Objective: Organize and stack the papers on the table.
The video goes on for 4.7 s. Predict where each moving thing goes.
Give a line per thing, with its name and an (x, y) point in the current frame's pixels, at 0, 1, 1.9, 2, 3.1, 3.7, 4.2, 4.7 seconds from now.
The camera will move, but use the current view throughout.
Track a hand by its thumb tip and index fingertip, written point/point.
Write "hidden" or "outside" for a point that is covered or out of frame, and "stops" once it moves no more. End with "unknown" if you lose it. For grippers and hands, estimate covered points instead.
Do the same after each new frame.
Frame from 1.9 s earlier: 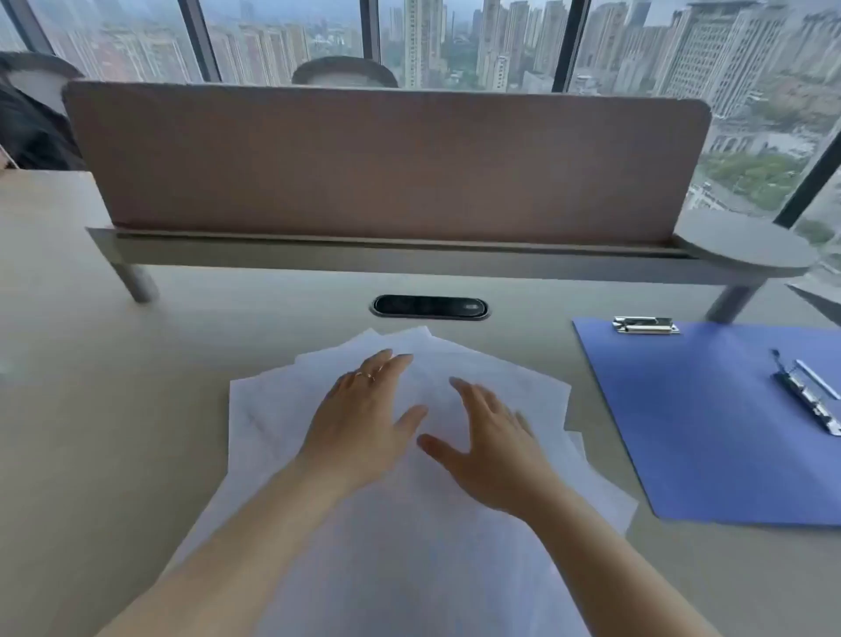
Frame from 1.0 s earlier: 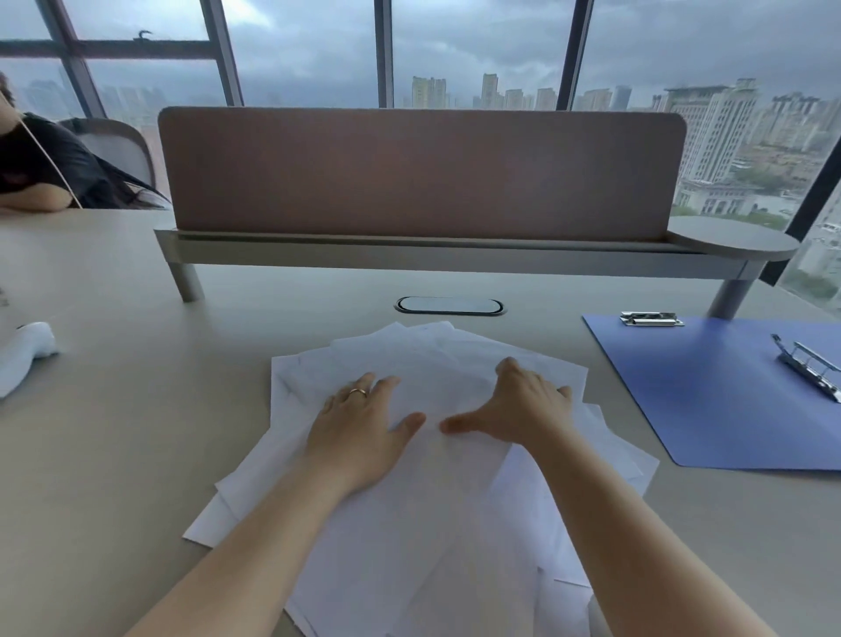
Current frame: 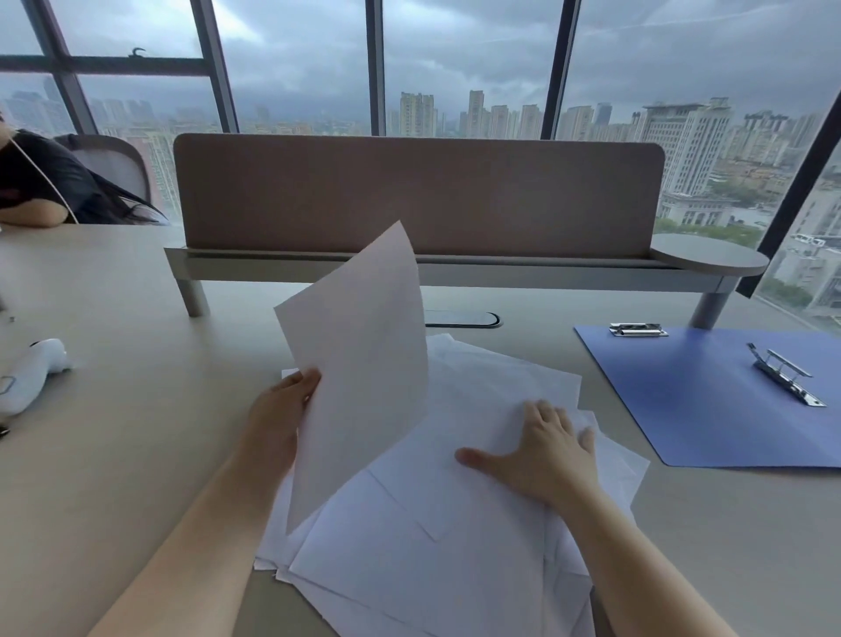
stack of white paper sheets: (361, 368) (367, 362) (410, 409) (410, 410) (380, 371) (396, 369) (373, 356) (407, 389)
white paper sheet: (440, 493) (439, 490) (423, 455) (423, 458) hidden hidden hidden hidden
left hand: (322, 375)/(333, 374) (328, 378)/(345, 394) (338, 373)/(346, 387) (339, 371)/(348, 388) (311, 362)/(317, 358) (317, 358)/(309, 361) (327, 372)/(332, 387) (345, 384)/(358, 383)
right hand: (458, 446)/(527, 401) (440, 405)/(493, 380) (498, 384)/(483, 397) (497, 381)/(478, 386) (497, 420)/(495, 431) (456, 442)/(427, 420) (517, 370)/(518, 369) (511, 378)/(522, 368)

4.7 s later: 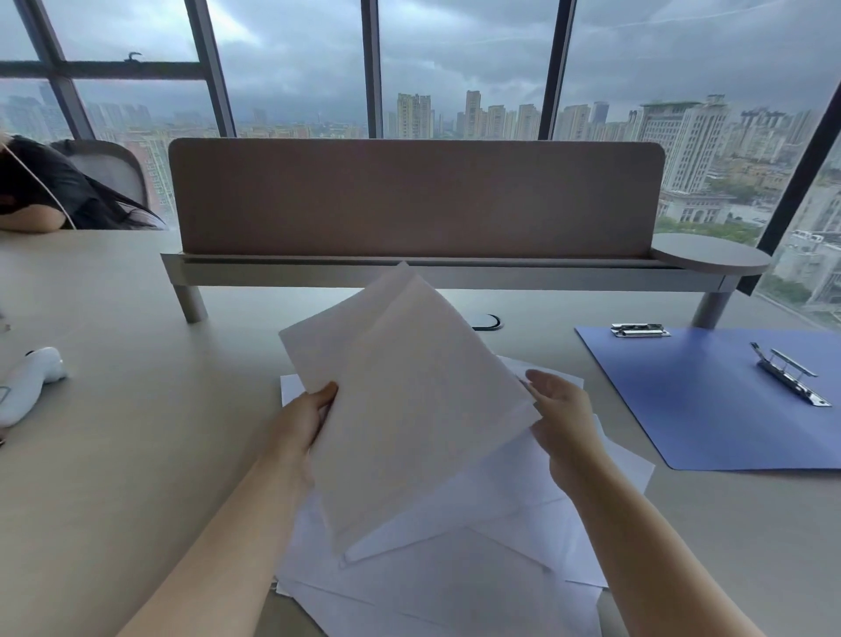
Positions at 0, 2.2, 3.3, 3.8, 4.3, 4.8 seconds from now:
stack of white paper sheets: (407, 394) (336, 343) (397, 391) (354, 357) (396, 397) (407, 406)
left hand: (345, 390)/(359, 388) (311, 376)/(324, 388) (320, 368)/(331, 361) (315, 364)/(310, 364) (333, 377)/(338, 370) (334, 369)/(329, 363)
right hand: (513, 382)/(524, 371) (423, 389)/(432, 371) (473, 384)/(462, 388) (482, 357)/(481, 363) (463, 418)/(470, 433) (482, 390)/(464, 390)

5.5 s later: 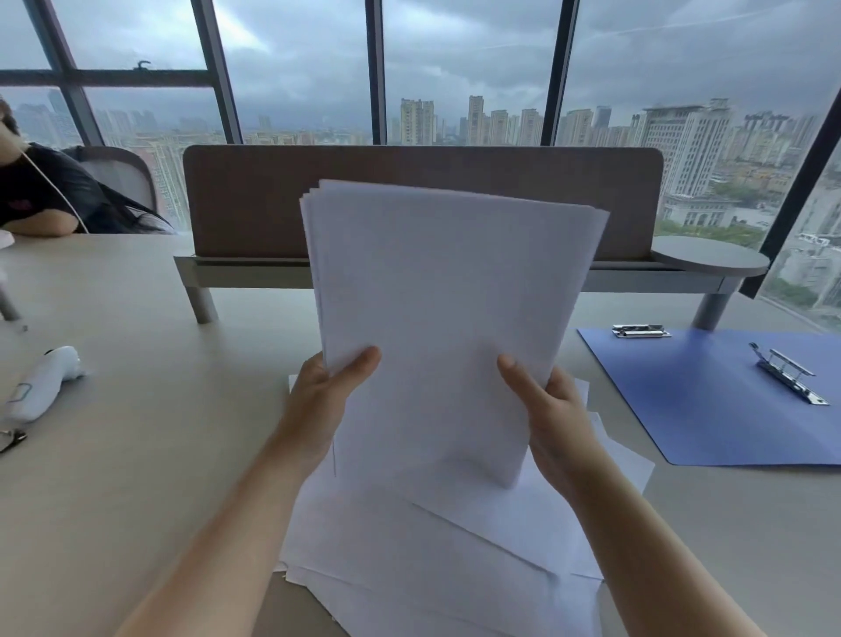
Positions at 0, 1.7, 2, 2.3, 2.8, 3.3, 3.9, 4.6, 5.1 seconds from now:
stack of white paper sheets: (444, 335) (484, 423) (468, 411) (461, 337) (431, 331) (338, 311) (308, 303) (408, 339) (321, 342)
white paper sheet: hidden hidden hidden hidden hidden (438, 509) (431, 506) (424, 371) hidden
left hand: (379, 352)/(385, 341) (437, 411)/(441, 414) (423, 401)/(426, 394) (402, 360)/(379, 308) (383, 366)/(382, 342) (327, 364)/(324, 356) (319, 363)/(324, 352) (368, 378)/(370, 364) (343, 393)/(343, 377)

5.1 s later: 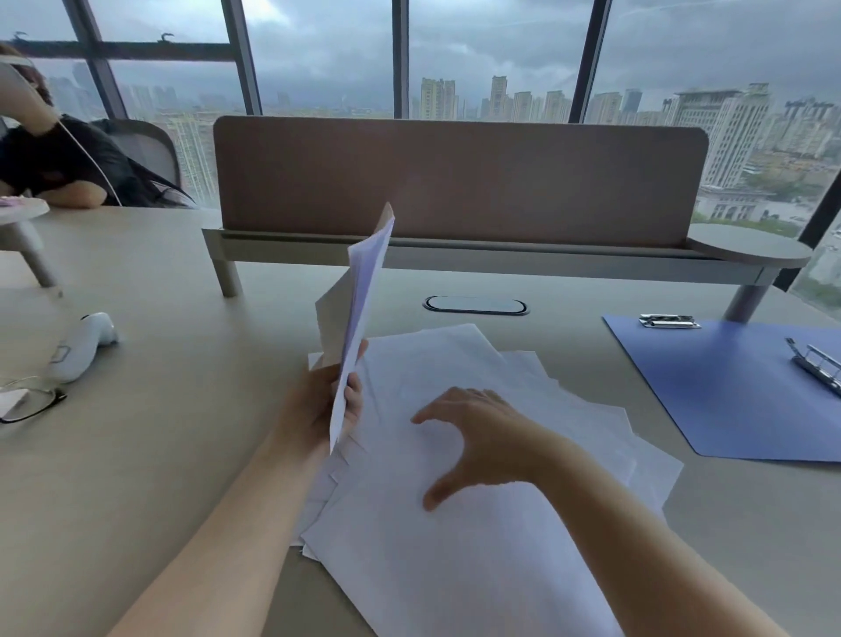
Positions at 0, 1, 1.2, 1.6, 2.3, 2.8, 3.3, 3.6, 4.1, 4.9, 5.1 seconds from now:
stack of white paper sheets: (352, 315) (371, 299) (395, 306) (451, 337) (469, 306) (328, 291) (342, 288) (348, 284) (434, 315) (358, 310) (374, 310)
white paper sheet: (453, 519) (481, 478) (476, 400) (464, 367) hidden hidden hidden hidden hidden hidden hidden
white paper sheet: hidden hidden hidden (501, 490) (501, 490) (501, 490) (479, 469) (484, 479) (491, 365) hidden hidden
left hand: (374, 366)/(371, 352) (369, 362)/(365, 340) (363, 351)/(367, 332) (387, 347)/(395, 339) (414, 351)/(427, 348) (346, 346)/(347, 342) (356, 347)/(361, 355) (358, 346)/(361, 355) (392, 356)/(399, 344) (345, 374)/(346, 382) (359, 378)/(354, 377)
right hand: (423, 511)/(411, 422) (499, 377)/(515, 391) (541, 351)/(531, 359) (539, 343)/(521, 346) (496, 372)/(499, 361) (465, 446)/(495, 382) (467, 434)/(512, 396) (479, 433)/(516, 391) (540, 341)/(529, 340) (469, 439)/(507, 378) (465, 431)/(513, 374)

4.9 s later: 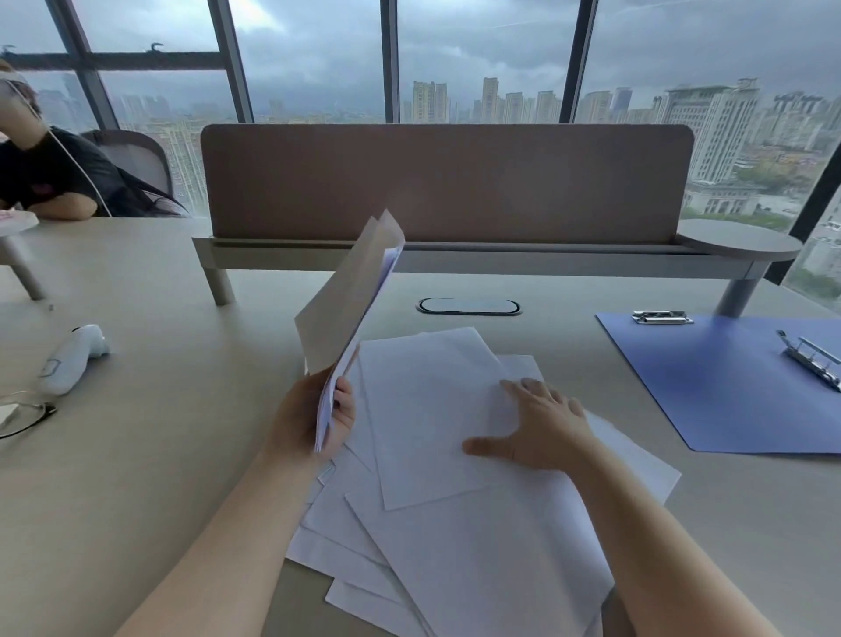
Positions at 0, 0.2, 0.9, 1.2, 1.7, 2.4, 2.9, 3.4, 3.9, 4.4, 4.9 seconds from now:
stack of white paper sheets: (348, 315) (363, 315) (414, 343) (427, 354) (443, 279) (514, 308) (566, 311) (493, 345) (439, 424) (372, 335) (368, 323)
white paper sheet: (440, 414) (440, 414) (455, 426) (460, 411) hidden hidden hidden hidden hidden hidden hidden
white paper sheet: (486, 539) (486, 539) (486, 539) (486, 539) (486, 539) (486, 539) (482, 548) (451, 465) hidden hidden hidden
left hand: (337, 380)/(337, 388) (348, 384)/(344, 383) (378, 372)/(373, 349) (379, 363)/(376, 346) (374, 312)/(344, 292) (439, 393)/(429, 391) (474, 455)/(445, 442) (387, 409)/(391, 406) (392, 386)/(395, 383) (345, 375)/(351, 373) (336, 387)/(344, 350)
right hand: (463, 441)/(500, 379) (458, 433)/(506, 375) (469, 396)/(498, 363) (509, 355)/(496, 355) (533, 267)/(504, 277) (536, 369)/(527, 378) (567, 368)/(563, 379) (525, 385)/(525, 391) (483, 424)/(481, 416) (467, 435)/(507, 392) (453, 432)/(516, 386)

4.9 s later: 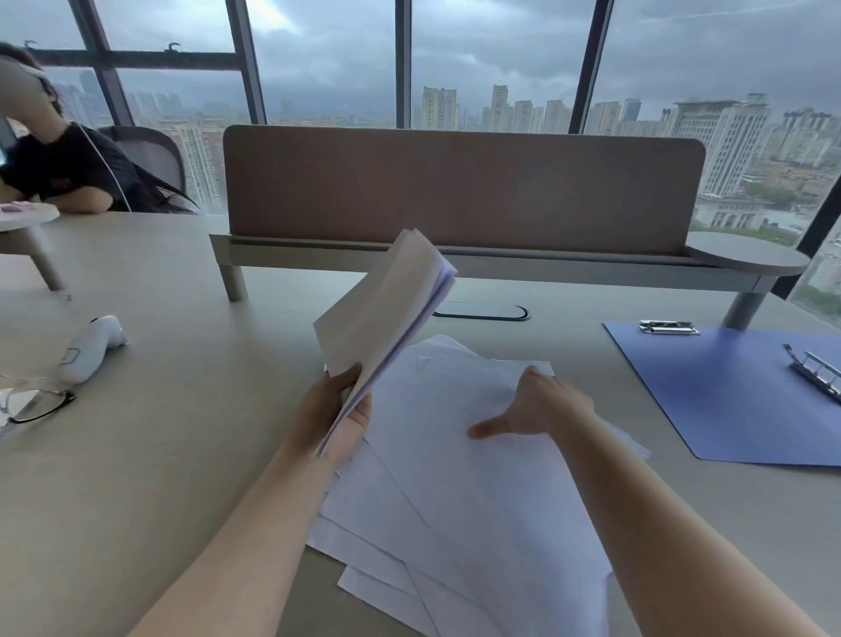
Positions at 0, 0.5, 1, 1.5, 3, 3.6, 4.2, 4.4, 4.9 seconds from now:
stack of white paper sheets: (384, 322) (412, 343) (463, 386) (379, 326) (378, 318) (389, 326) (437, 383) (441, 364) (456, 318)
white paper sheet: (486, 473) (489, 448) hidden hidden hidden hidden hidden hidden hidden
white paper sheet: hidden hidden hidden (463, 487) (449, 505) (479, 476) (455, 406) hidden hidden
left hand: (354, 383)/(358, 348) (362, 363)/(365, 347) (396, 360)/(407, 349) (356, 375)/(350, 380) (347, 378)/(352, 376) (341, 355)/(348, 341) (372, 356)/(381, 356) (367, 334)/(375, 340) (402, 339)/(400, 320)
right hand: (463, 432)/(525, 390) (527, 384)/(518, 391) (535, 365)/(518, 348) (490, 403)/(518, 384) (363, 477)/(399, 420) (496, 362)/(502, 374) (524, 366)/(511, 370) (538, 322)/(514, 342) (510, 346)/(501, 344)

